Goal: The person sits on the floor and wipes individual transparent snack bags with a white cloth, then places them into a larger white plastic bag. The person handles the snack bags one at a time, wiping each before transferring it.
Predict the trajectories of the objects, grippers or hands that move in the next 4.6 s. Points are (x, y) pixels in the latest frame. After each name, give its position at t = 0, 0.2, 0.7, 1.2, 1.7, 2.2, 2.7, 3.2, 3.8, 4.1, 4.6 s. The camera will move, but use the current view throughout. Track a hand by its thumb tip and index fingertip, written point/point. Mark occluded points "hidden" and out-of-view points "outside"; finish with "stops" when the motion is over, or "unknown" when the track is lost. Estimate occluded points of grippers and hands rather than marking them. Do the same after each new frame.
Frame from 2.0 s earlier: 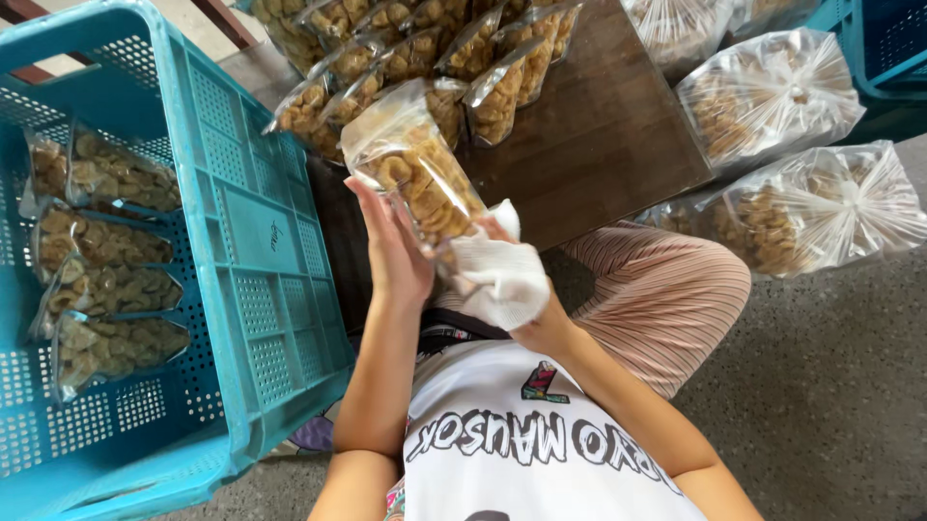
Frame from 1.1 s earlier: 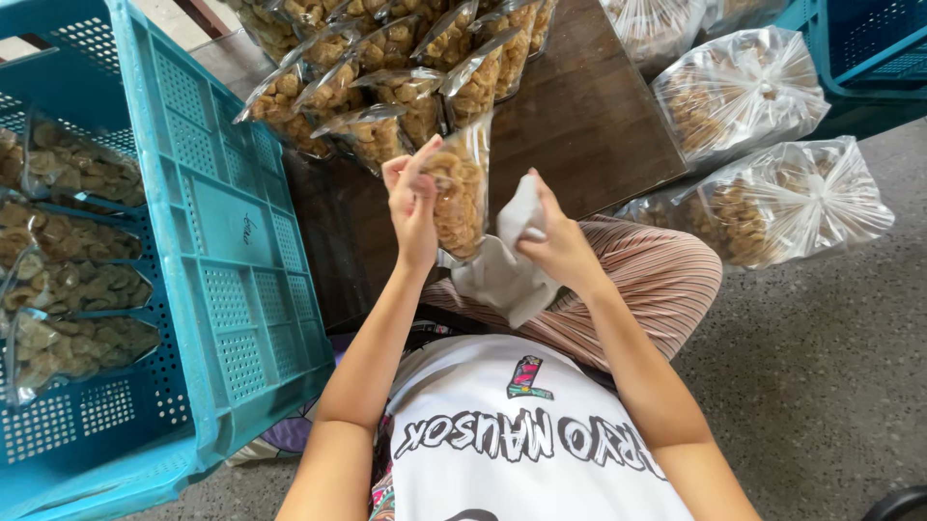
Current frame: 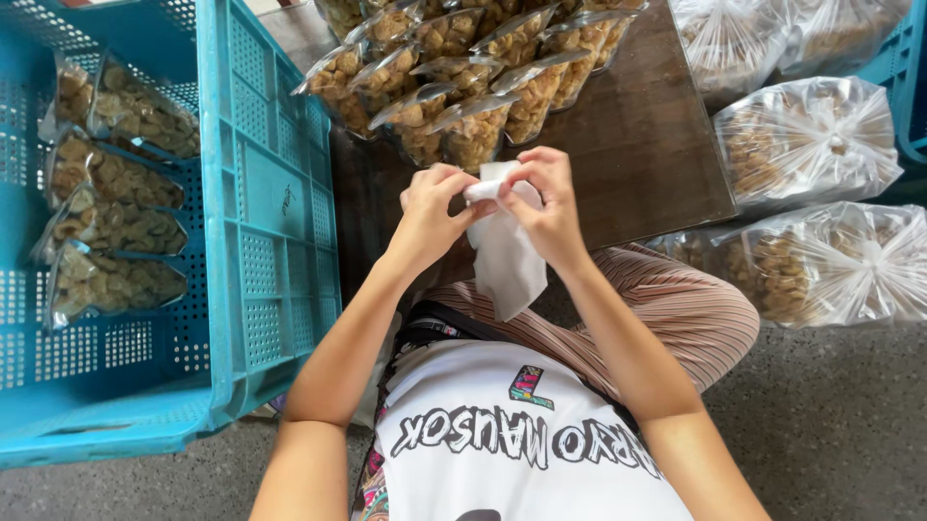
white cloth: (504, 243) (481, 258) (371, 326) (352, 265) (482, 216) (622, 266) (666, 286) (565, 264) (580, 264) (605, 301) (587, 286)
clear silver-backed snack pouch: (113, 285) (113, 285) (113, 285) (102, 305) outside (485, 297) (527, 305) (527, 321) (530, 330) (538, 324) (527, 314)
left hand: (491, 205)/(478, 183) (459, 228)/(459, 214) (342, 287)/(346, 274) (93, 280)/(44, 280) outside (448, 204)/(437, 203) (546, 216)/(537, 224) (540, 248)/(550, 239) (543, 247)/(560, 237) (544, 246)/(558, 234) (533, 236)/(553, 233)
right hand: (504, 191)/(511, 189) (497, 199)/(507, 199) (398, 283)/(363, 261) (390, 308)/(360, 289) (454, 209)/(444, 175) (591, 247)/(586, 214) (663, 257)/(666, 228) (565, 256)/(572, 234) (577, 281)/(575, 250) (568, 298)/(559, 249) (593, 272)/(599, 250)

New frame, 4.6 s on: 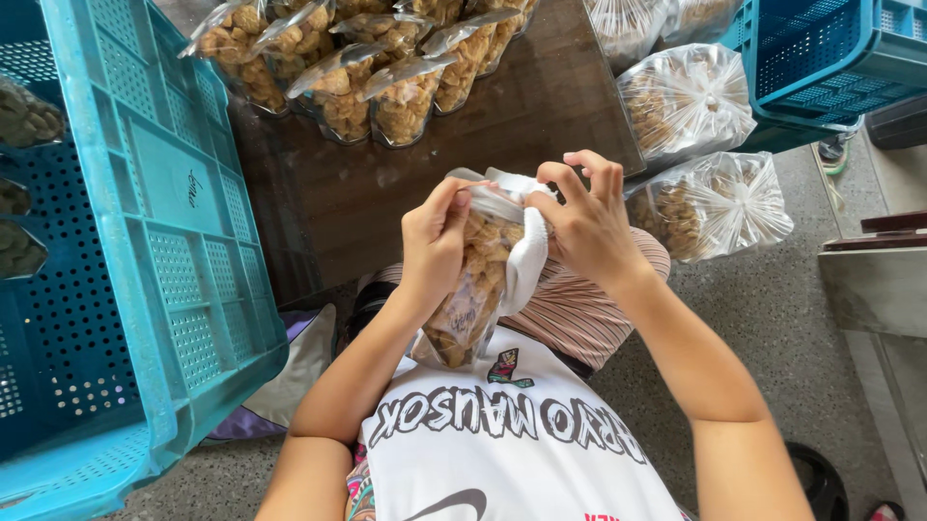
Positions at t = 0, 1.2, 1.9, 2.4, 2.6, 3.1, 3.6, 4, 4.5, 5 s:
white cloth: (524, 239) (500, 236) (510, 182) (507, 158) (492, 147) (492, 203) (536, 189) (582, 179) (466, 191) (469, 275)
clear silver-backed snack pouch: (472, 275) (436, 260) (459, 186) (496, 242) (474, 218) (468, 215) (462, 218) (443, 222) (397, 149) (438, 135)
left hand: (467, 195)/(486, 189) (442, 168)/(433, 172) (480, 158)/(462, 129) (499, 306)/(453, 168) (462, 224)/(427, 158) (480, 265)/(471, 198) (425, 272)/(476, 237) (377, 245)/(435, 218) (362, 214)/(397, 192) (341, 122)/(368, 109)
right hand: (528, 225)/(531, 202) (516, 227)/(511, 210) (491, 205)/(493, 185) (504, 195)/(492, 152) (481, 172)/(470, 141) (467, 199)/(477, 114) (520, 178)/(516, 178) (569, 177)/(569, 149) (441, 233)/(495, 144) (482, 262)/(482, 216)

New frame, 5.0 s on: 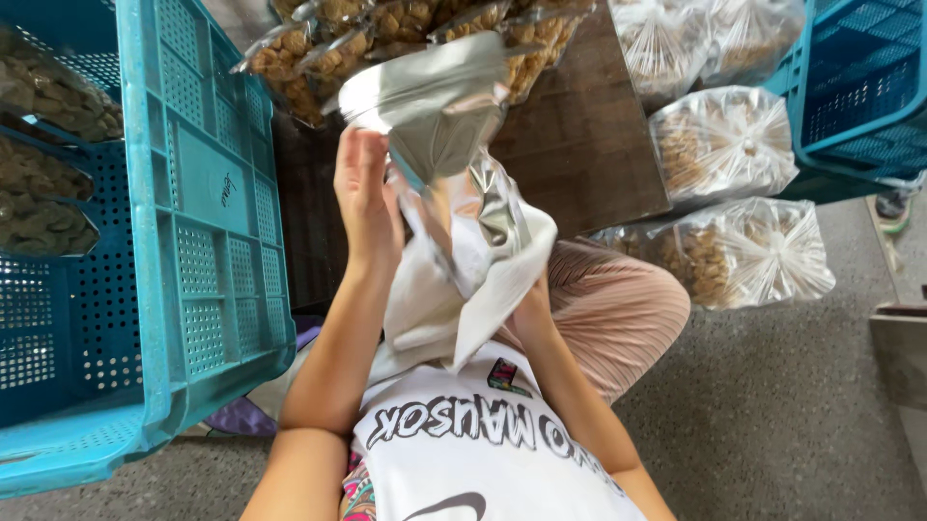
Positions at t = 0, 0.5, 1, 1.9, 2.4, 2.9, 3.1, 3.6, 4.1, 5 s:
white cloth: (471, 289) (499, 211) (512, 244) (488, 188) (484, 165) (482, 83) (438, 131) (371, 146) (304, 143) (480, 212)
clear silver-backed snack pouch: (446, 152) (479, 192) (538, 122) (533, 53) (529, 62) stops
clear silver-backed snack pouch: (46, 229) (46, 229) (46, 229) (46, 229) (46, 229) (46, 229) (46, 229) (46, 229) outside (406, 280)
left hand: (353, 133)/(384, 123) (478, 250)/(477, 171) (521, 135)/(520, 83) (478, 98)/(476, 79) (504, 116)/(491, 79) (496, 20)/(496, 14) (459, 2)/outside (15, 42)/outside outside (378, 182)/(386, 176)
right hand: (484, 278)/(489, 233) (482, 235)/(508, 169) (539, 230)/(539, 209) (500, 94)/(552, 67) (492, 103)/(491, 95) (578, 108)/(552, 108) (493, 135)/(457, 133) (342, 121)/(332, 110) (306, 121)/(315, 101) (487, 212)/(469, 177)

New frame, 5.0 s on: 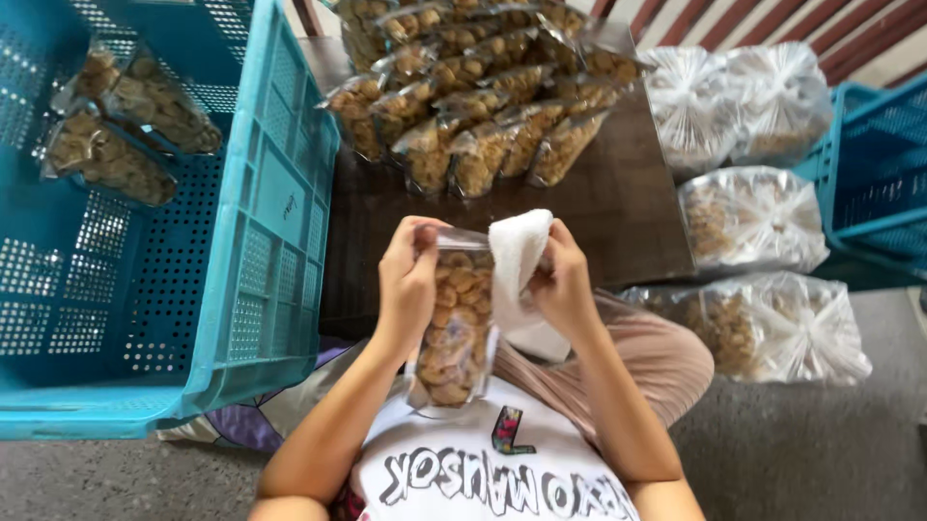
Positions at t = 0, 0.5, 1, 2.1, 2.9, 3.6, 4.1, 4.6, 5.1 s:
white cloth: (519, 268) (620, 285) (574, 287) (569, 276) (587, 253) (543, 297) (546, 286) (559, 210) (533, 217)
clear silver-backed snack pouch: (453, 321) (501, 346) (502, 343) (511, 347) (507, 347) (470, 339) (473, 311) (488, 280) (492, 232)
left hand: (434, 232)/(441, 227) (531, 256)/(521, 263) (534, 257)/(519, 268) (525, 265)/(543, 254) (517, 262)/(522, 257) (517, 267)/(527, 247) (495, 223)/(495, 222) (463, 190)/(474, 186) (489, 186)/(493, 160)
right hand: (524, 268)/(512, 236) (608, 275)/(616, 265) (544, 320)/(565, 277) (560, 295)/(573, 262) (574, 305)/(583, 279) (536, 270)/(551, 257) (560, 287)/(566, 279) (544, 256)/(536, 240) (508, 275)/(512, 239)

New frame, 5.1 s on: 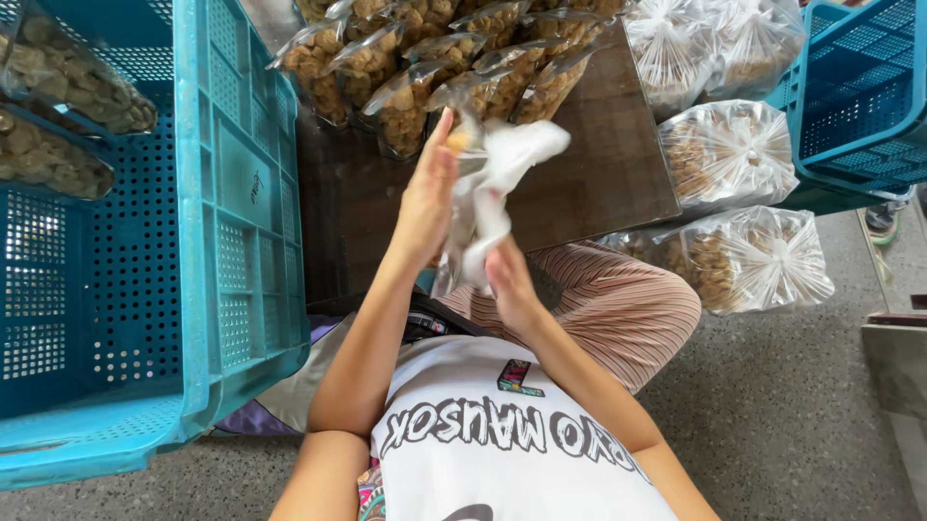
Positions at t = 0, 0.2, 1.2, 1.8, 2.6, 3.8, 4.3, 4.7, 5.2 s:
white cloth: (500, 181) (452, 120) (497, 210) (563, 173) (520, 161) (536, 175) (527, 273) (551, 281) (485, 215)
clear silver-backed snack pouch: (461, 195) (466, 209) (487, 268) (500, 280) (503, 319) (482, 198) (469, 155) (496, 153) (455, 201)
left hand: (446, 151)/(450, 119) (438, 184)/(460, 147) (507, 249)/(507, 239) (510, 260)/(522, 224) (510, 271)/(536, 221) (499, 256)/(486, 184) (385, 163)/(447, 146) (435, 149)/(466, 130) (413, 234)/(460, 194)
right hand: (477, 247)/(479, 207) (446, 244)/(429, 203) (532, 150)/(511, 156) (676, 140)/(630, 137) (534, 234)/(530, 195) (518, 245)/(562, 176) (544, 294)/(511, 242) (573, 293)/(559, 251) (451, 257)/(455, 201)

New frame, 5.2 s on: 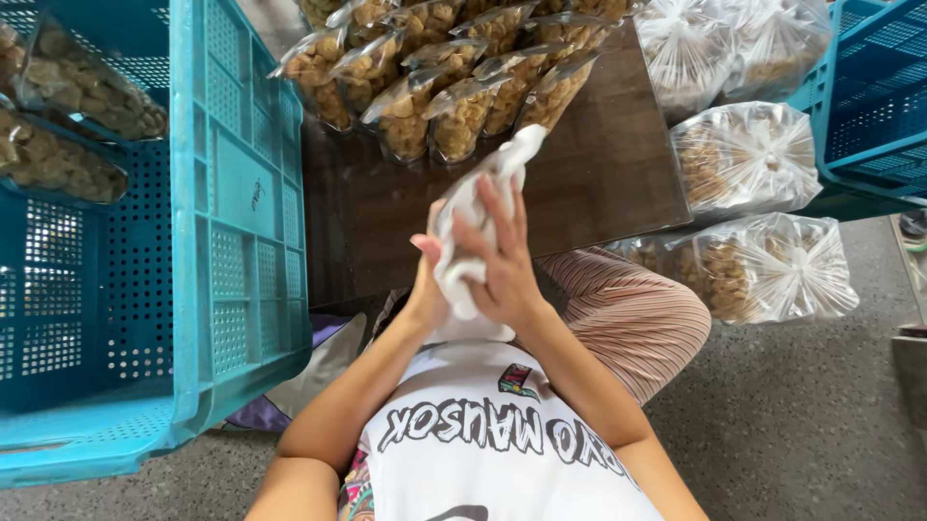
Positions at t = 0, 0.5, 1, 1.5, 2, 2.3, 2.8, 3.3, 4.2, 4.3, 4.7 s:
white cloth: (485, 224) (477, 255) (482, 255) (479, 230) (423, 252) (368, 197) (364, 267) (410, 214) (456, 222) (466, 216) (484, 228)
clear silver-backed snack pouch: (458, 210) (446, 160) (520, 155) (493, 129) stops
clear silver-backed snack pouch: (91, 87) (91, 87) (91, 87) (91, 87) (91, 87) (91, 87) (91, 87) (80, 132) (377, 294) (390, 286) (415, 284)
left hand: (414, 245)/(462, 204) (399, 192)/(438, 149) (503, 150)/(508, 133) (456, 195)/(437, 155) (370, 216)/(384, 201) (205, 146)/(207, 106) (68, 72)/(15, 12) (7, 107)/outside (302, 216)/(315, 215) (365, 197)/(373, 196) (402, 192)/(390, 203)
right hand: (452, 267)/(455, 212) (464, 252)/(502, 204) (500, 207)/(534, 166) (509, 175)/(511, 161) (454, 226)/(449, 213) (459, 205)/(451, 210) (377, 210)/(375, 211) (388, 182)/(384, 182) (427, 218)/(418, 212) (440, 221)/(431, 213) (452, 221)/(445, 211)

